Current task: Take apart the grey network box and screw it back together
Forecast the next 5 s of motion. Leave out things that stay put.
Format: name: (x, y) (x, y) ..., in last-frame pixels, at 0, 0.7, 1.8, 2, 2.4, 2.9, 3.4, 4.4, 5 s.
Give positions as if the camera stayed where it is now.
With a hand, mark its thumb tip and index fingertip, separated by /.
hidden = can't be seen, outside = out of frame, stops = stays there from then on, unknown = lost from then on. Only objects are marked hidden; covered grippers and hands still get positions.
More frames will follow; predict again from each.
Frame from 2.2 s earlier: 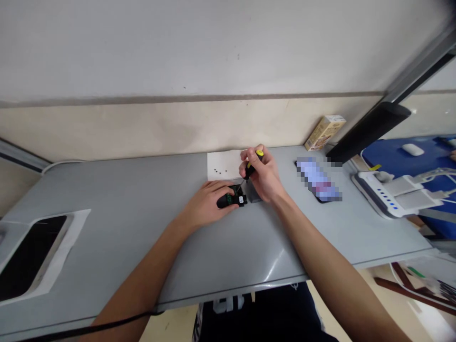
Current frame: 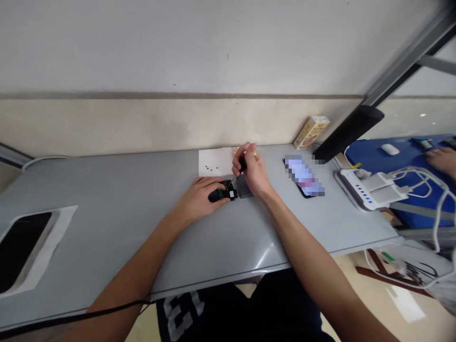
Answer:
black and yellow screwdriver: (242, 165) (237, 166) (246, 167) (245, 164) (247, 166) (247, 166) (246, 167) (244, 165) (257, 157)
right hand: (248, 142)/(242, 156) (249, 142)/(242, 150) (249, 143)/(247, 155) (254, 139)/(241, 151) (247, 143)/(244, 153) (243, 146)/(249, 154) (245, 146)/(245, 151) (243, 147)/(246, 155) (271, 140)/(266, 150)

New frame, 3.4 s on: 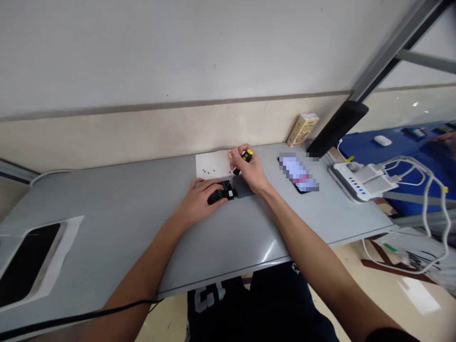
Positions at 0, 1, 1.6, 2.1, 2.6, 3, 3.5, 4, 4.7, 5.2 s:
black and yellow screwdriver: (239, 168) (237, 167) (251, 158) (250, 157) (251, 155) (238, 162) (234, 163) (232, 167) (227, 171) (218, 170)
left hand: (225, 198)/(224, 192) (224, 197)/(224, 192) (226, 199)/(226, 193) (212, 185)/(214, 172) (206, 181)/(211, 177) (213, 183)/(214, 180) (212, 183)/(212, 183) (212, 184)/(214, 184) (207, 184)/(211, 191) (209, 185)/(211, 190)
right hand: (236, 149)/(237, 153) (235, 150)/(238, 157) (262, 141)/(258, 151) (261, 140)/(259, 150) (261, 140)/(258, 149) (250, 144)/(244, 154) (247, 145)/(242, 154) (243, 147)/(240, 156) (234, 153)/(233, 158) (217, 155)/(221, 158)

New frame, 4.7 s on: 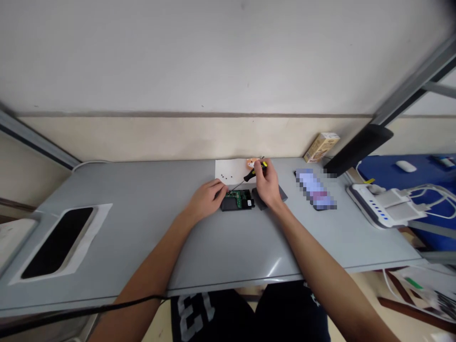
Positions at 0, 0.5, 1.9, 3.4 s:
black and yellow screwdriver: (248, 178) (241, 175) stops
right hand: (257, 161)/(254, 166) (242, 161)/(244, 165) (240, 155)/(242, 161) (247, 154)/(245, 163)

